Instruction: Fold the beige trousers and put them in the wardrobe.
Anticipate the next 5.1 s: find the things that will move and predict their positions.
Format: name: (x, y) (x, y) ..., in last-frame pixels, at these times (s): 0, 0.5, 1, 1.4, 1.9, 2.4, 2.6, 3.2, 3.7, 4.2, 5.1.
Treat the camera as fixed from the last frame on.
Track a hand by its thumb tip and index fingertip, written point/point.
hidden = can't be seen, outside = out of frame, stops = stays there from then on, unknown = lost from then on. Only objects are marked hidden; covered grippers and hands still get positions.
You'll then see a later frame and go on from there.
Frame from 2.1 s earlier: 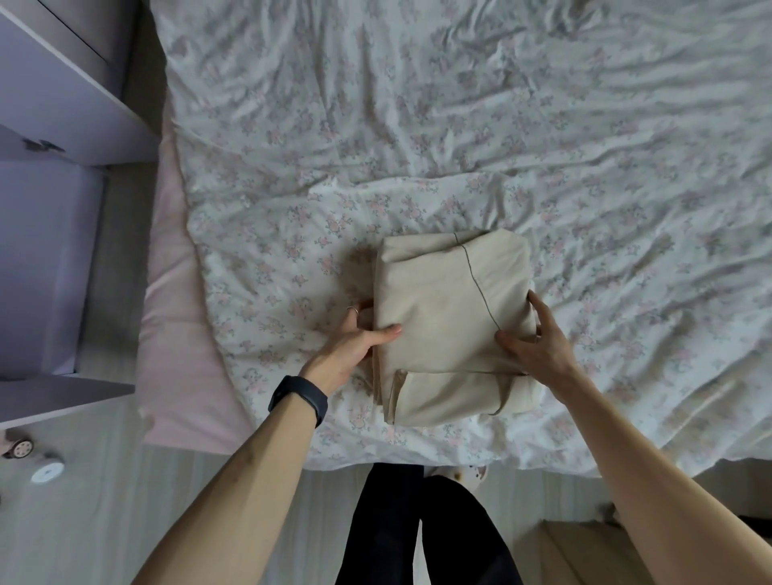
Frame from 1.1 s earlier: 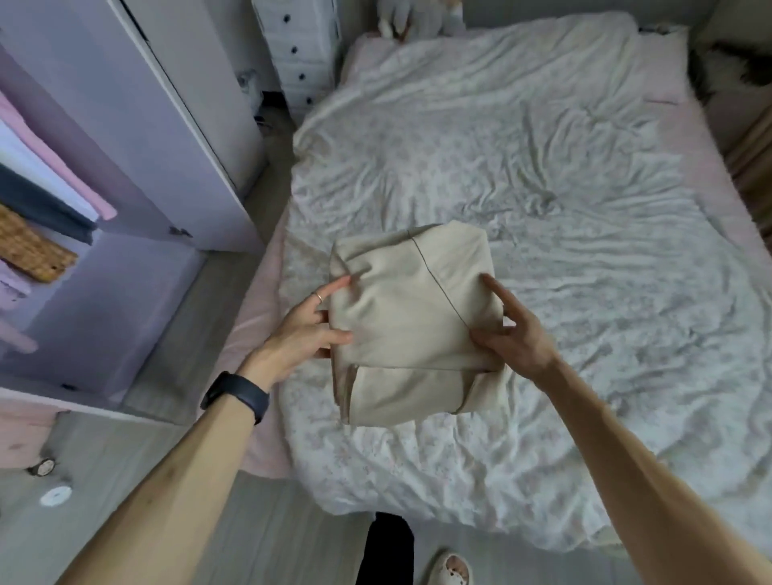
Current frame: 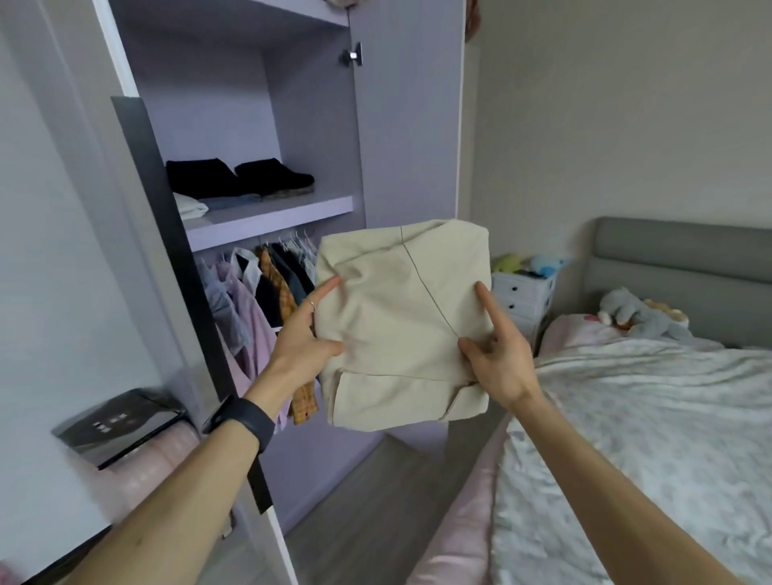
folded beige trousers: (404, 323) (349, 263) (331, 236) (341, 210) (311, 152) (227, 133) (191, 144) (171, 168) stops
left hand: (341, 354)/(342, 278) (303, 298)/(306, 238) (296, 261)/(291, 206) (312, 226)/(306, 187) (271, 177)/(266, 142) (166, 139)/(159, 106) (134, 142)/(121, 118) (131, 158)/(113, 163) (168, 182)/(148, 177) (155, 172)/(137, 167) (148, 181)/(132, 177)
right hand: (465, 339)/(481, 281) (411, 281)/(420, 236) (393, 256)/(403, 215) (386, 228)/(394, 195) (331, 175)/(335, 148) (238, 146)/(238, 120) (202, 153)/(198, 128) (180, 177)/(174, 175) (153, 176)/(145, 170) (156, 172)/(153, 173) (159, 179)/(154, 181)

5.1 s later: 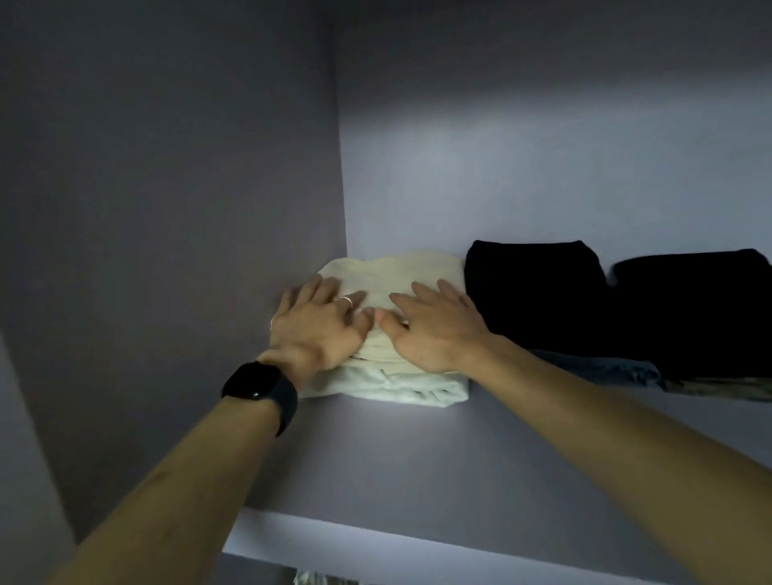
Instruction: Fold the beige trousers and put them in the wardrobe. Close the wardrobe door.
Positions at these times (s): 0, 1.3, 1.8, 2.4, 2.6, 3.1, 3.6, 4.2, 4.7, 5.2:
folded beige trousers: (380, 308) (391, 380) stops
left hand: (369, 306)/(363, 286) outside unknown
right hand: (380, 310)/(392, 301) outside unknown

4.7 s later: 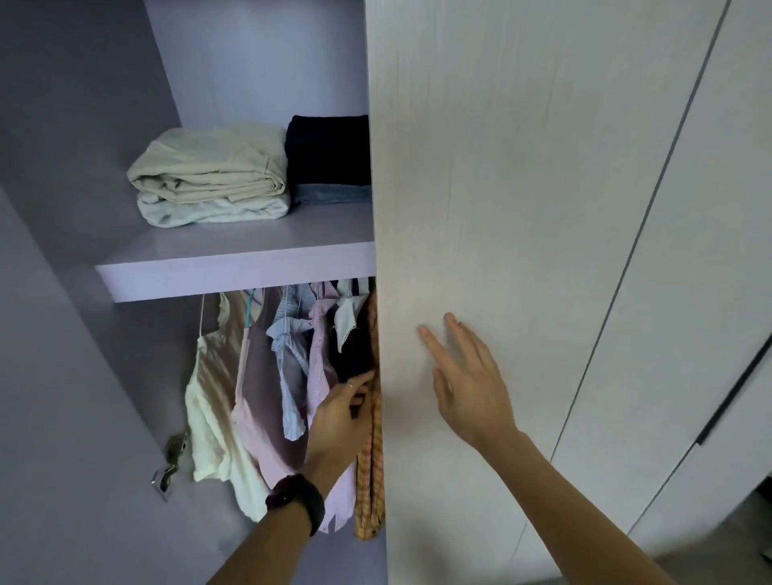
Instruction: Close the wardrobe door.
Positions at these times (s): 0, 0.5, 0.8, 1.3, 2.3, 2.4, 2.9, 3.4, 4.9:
wardrobe door with long black handle: (60, 428) (60, 428) (60, 428) outside (167, 411) (154, 389) (203, 322) (208, 278) (188, 174)
left hand: (364, 402)/(376, 372) (267, 534)/(259, 500) outside unknown
right hand: (441, 367)/(431, 327) (356, 482)/(340, 465) outside/(180, 583) outside (309, 528)/(293, 503) (342, 493)/(319, 471) (395, 397)/(378, 372) (410, 315)/(416, 259) (414, 229)/(426, 177)

